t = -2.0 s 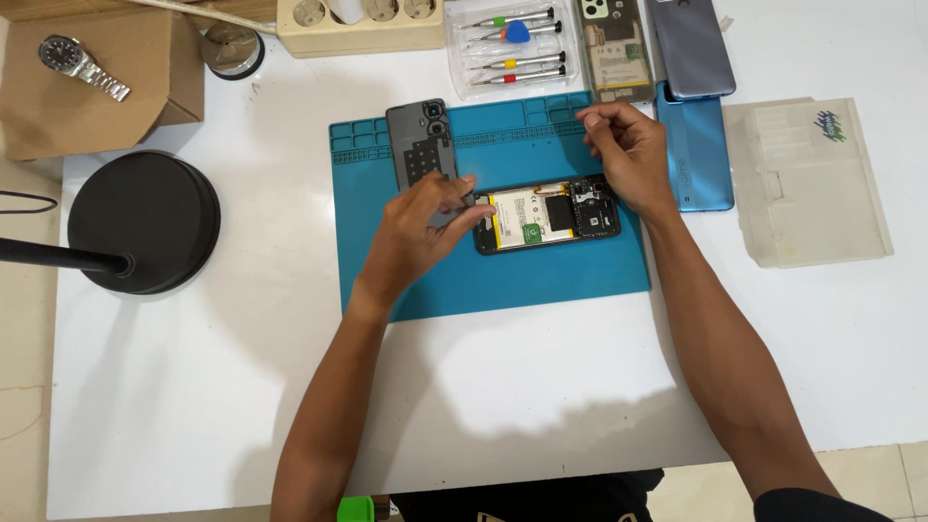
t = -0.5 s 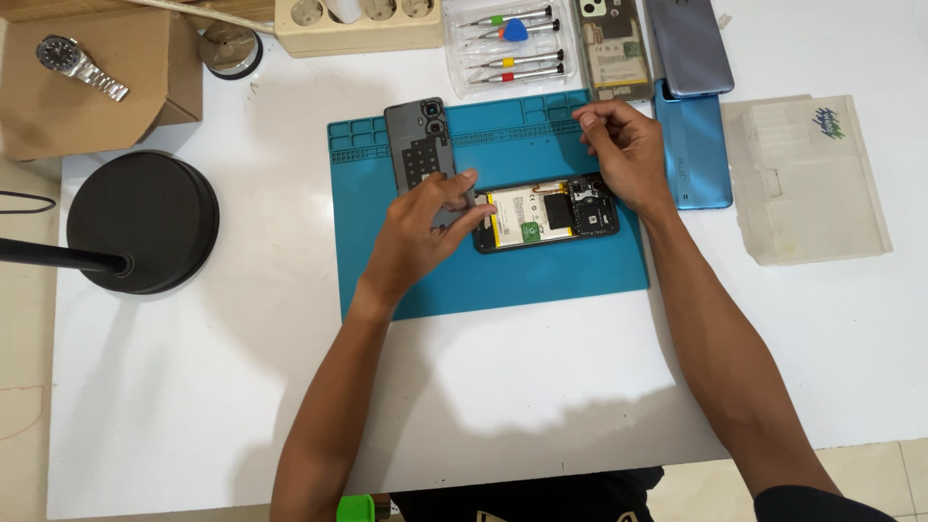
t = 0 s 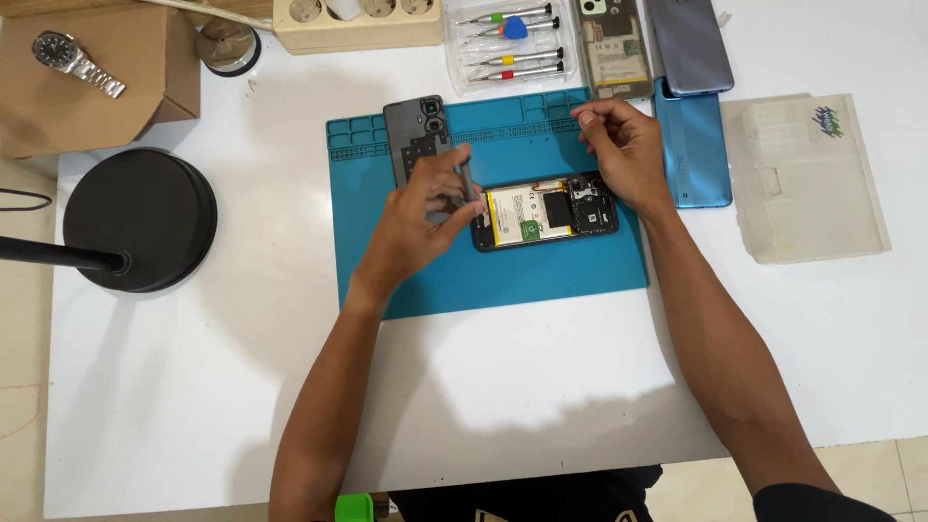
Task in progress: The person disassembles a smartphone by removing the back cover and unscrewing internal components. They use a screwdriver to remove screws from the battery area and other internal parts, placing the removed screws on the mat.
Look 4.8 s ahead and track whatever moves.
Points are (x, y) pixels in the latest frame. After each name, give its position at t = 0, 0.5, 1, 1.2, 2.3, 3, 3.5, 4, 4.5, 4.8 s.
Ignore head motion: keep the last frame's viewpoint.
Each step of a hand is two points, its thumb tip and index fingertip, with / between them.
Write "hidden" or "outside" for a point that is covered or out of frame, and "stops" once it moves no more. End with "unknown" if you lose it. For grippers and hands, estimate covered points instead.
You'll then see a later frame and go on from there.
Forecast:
silver precision screwdriver: (467, 178) (428, 153) (450, 174) (449, 173) (435, 160) (441, 179) (447, 182) (471, 186) stops
opened smartphone with exposed battery: (544, 212) (544, 212) (544, 212) (544, 212) (544, 212) (544, 212) (542, 196) stops
left hand: (479, 207)/(461, 148) (449, 169)/(392, 118) (466, 198)/(432, 130) (467, 198)/(432, 130) (451, 173)/(394, 124) (458, 198)/(416, 135) (464, 203)/(425, 138) (476, 213)/(466, 157) (484, 219)/(467, 170) (490, 216)/(476, 170)
right hand: (582, 116)/(573, 115) (551, 143)/(546, 138) (553, 143)/(548, 137) (552, 143)/(548, 138) (520, 161)/(519, 150) (511, 212)/(505, 168) (522, 247)/(497, 177) (518, 238)/(500, 172) stops

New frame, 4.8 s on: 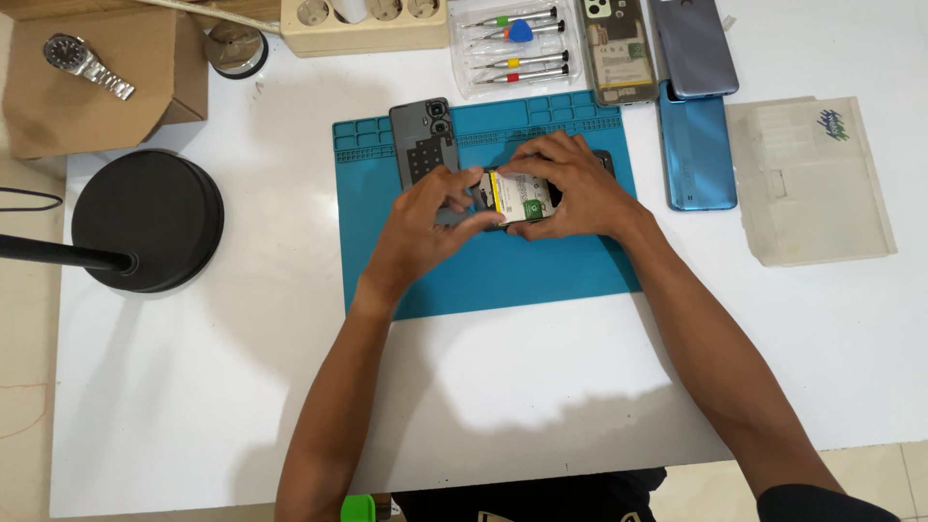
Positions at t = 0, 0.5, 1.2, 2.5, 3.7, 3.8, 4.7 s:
left hand: (495, 218)/(480, 172) (492, 215)/(481, 174) (497, 211)/(482, 179) (484, 216)/(472, 163) (489, 208)/(467, 150) (493, 216)/(482, 161) (504, 212)/(490, 183)

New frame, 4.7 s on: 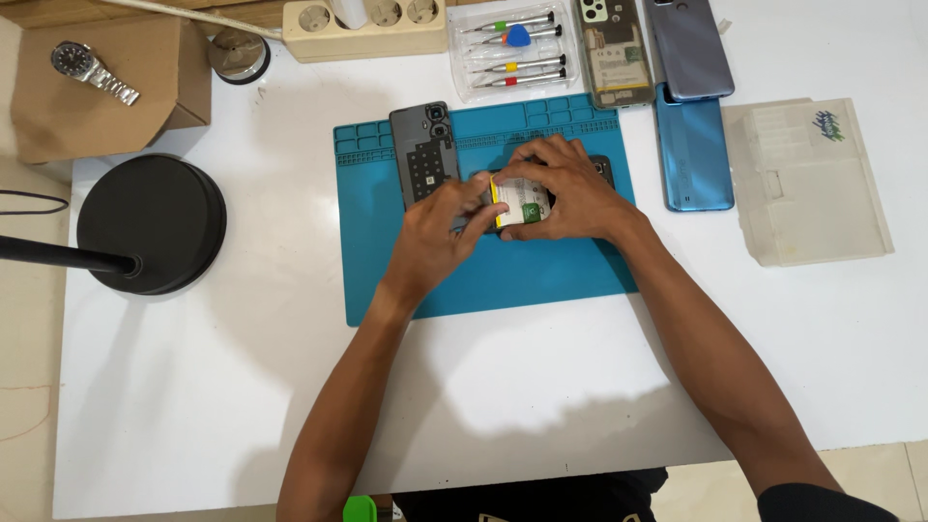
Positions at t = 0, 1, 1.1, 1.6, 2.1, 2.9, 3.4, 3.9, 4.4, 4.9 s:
silver precision screwdriver: (486, 196) (495, 192) (495, 195) (491, 196) (488, 196) (484, 201) (485, 194) (451, 173) (435, 165) (430, 164)
left hand: (504, 214)/(490, 186) (499, 221)/(493, 181) (497, 219)/(498, 181) (509, 212)/(496, 175) (507, 214)/(490, 172) (503, 221)/(479, 176) (495, 227)/(480, 171) (467, 186)/(418, 132) (453, 177)/(397, 127) (445, 173)/(390, 127)
right hand: (510, 250)/(502, 189) (510, 250)/(500, 184) (510, 251)/(500, 184) (510, 250)/(500, 186) (511, 250)/(500, 191) (510, 250)/(497, 193) (510, 251)/(497, 195) (504, 250)/(496, 206) (523, 188)/(519, 179) (554, 149)/(547, 129)

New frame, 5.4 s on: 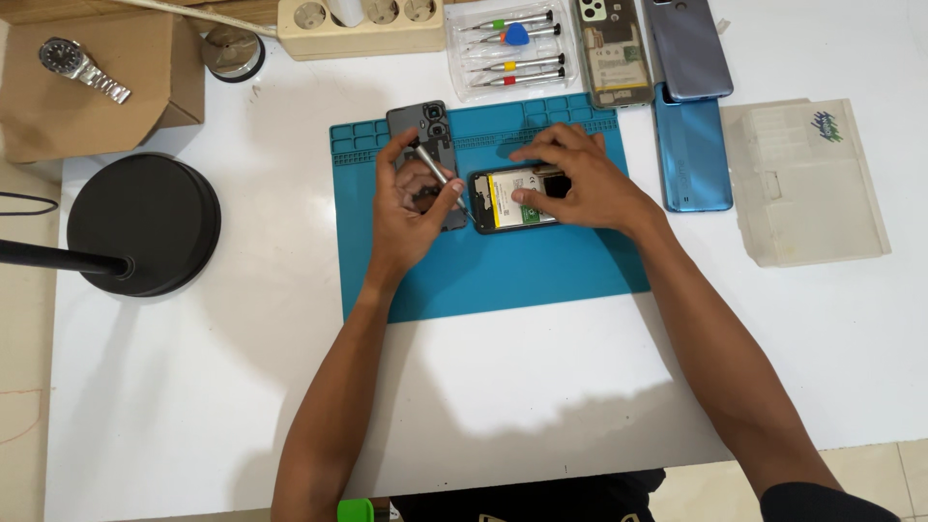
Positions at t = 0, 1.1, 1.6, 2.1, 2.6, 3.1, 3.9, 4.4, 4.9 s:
silver precision screwdriver: (439, 175) (441, 173) (423, 168) (422, 167) (421, 166) (420, 167) (419, 167) (380, 153) (390, 148)
opened smartphone with exposed battery: (541, 196) (542, 197) (545, 195) (544, 195) (545, 195) (546, 195) (544, 197) (539, 198) (497, 203)
dark gray phone back cover: (425, 167) (425, 167) (425, 167) (425, 167) (425, 167) (425, 167) (425, 167) (425, 167) (411, 150)
left hand: (459, 188)/(415, 130) (461, 187)/(415, 130) (438, 171)/(386, 125) (436, 171)/(384, 126) (435, 170)/(379, 125) (434, 171)/(378, 126) (433, 171)/(379, 125) (394, 159)/(342, 109) (408, 158)/(350, 107)
right hand: (519, 205)/(516, 164) (496, 250)/(490, 210) (486, 235)/(489, 224) (485, 231)/(489, 220) (484, 232)/(495, 219) (491, 231)/(489, 220) (513, 236)/(515, 203) (588, 240)/(582, 161) (541, 250)/(540, 165)

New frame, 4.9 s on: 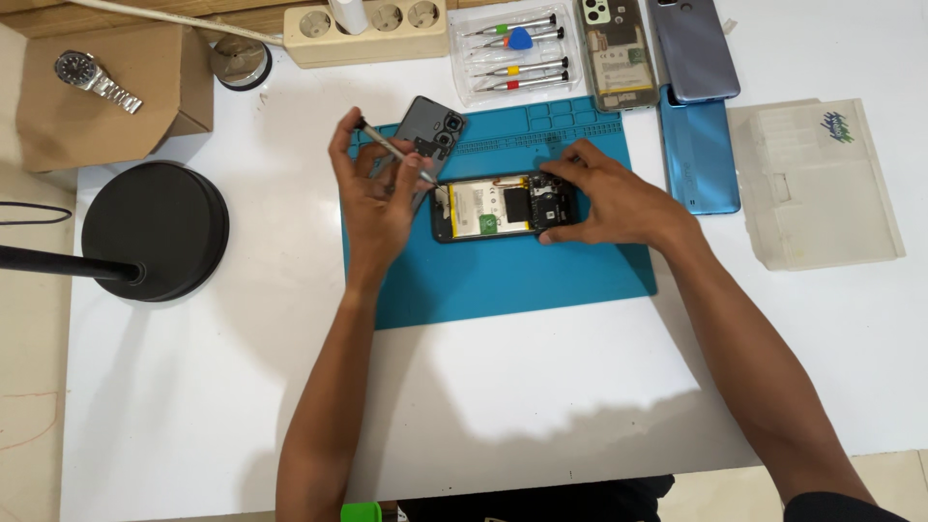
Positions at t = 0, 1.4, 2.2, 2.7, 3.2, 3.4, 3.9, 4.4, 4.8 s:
silver precision screwdriver: (396, 152) (482, 175) (479, 171) (488, 167) (490, 171) (491, 180) (481, 167) (454, 158) (456, 159)
opened smartphone with exposed battery: (503, 206) (467, 233) stops
left hand: (414, 162)/(356, 113) (507, 195)/(488, 145) (496, 174)/(484, 148) (500, 180)/(495, 149) (502, 192)/(492, 142) (512, 196)/(494, 144) (502, 193)/(473, 134) (473, 172)/(411, 116) (474, 173)/(411, 120)
right hand: (547, 253)/(546, 168) (517, 276)/(505, 198) (518, 277)/(504, 198) (519, 276)/(504, 197) (520, 274)/(506, 197) (520, 274)/(507, 196) (518, 274)/(507, 198) (500, 231)/(507, 193) (514, 197)/(518, 186)

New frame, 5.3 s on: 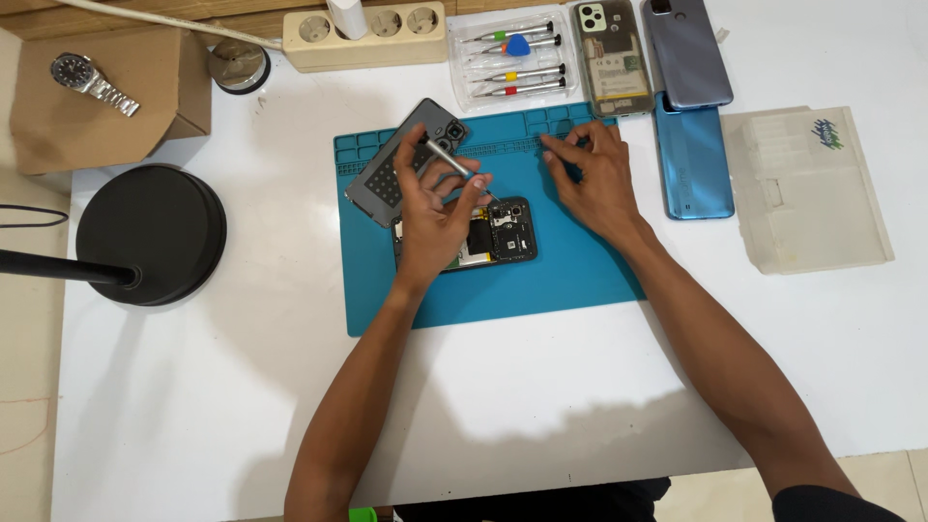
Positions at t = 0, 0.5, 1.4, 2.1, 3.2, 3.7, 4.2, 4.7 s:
silver precision screwdriver: (455, 165) (485, 177) (513, 188) (509, 182) (513, 194) (497, 180) (490, 176) (472, 167)
left hand: (478, 181)/(420, 127) (503, 203)/(467, 139) (519, 211)/(512, 168) (512, 194)/(513, 167) (536, 217)/(517, 164) (518, 211)/(489, 155) (505, 207)/(480, 145) (491, 188)/(444, 131)
right hand: (547, 159)/(542, 141) (530, 273)/(512, 176) (528, 274)/(515, 185) (528, 273)/(512, 186) (526, 273)/(515, 192) (527, 273)/(512, 189) (526, 273)/(513, 191) (520, 240)/(517, 199)

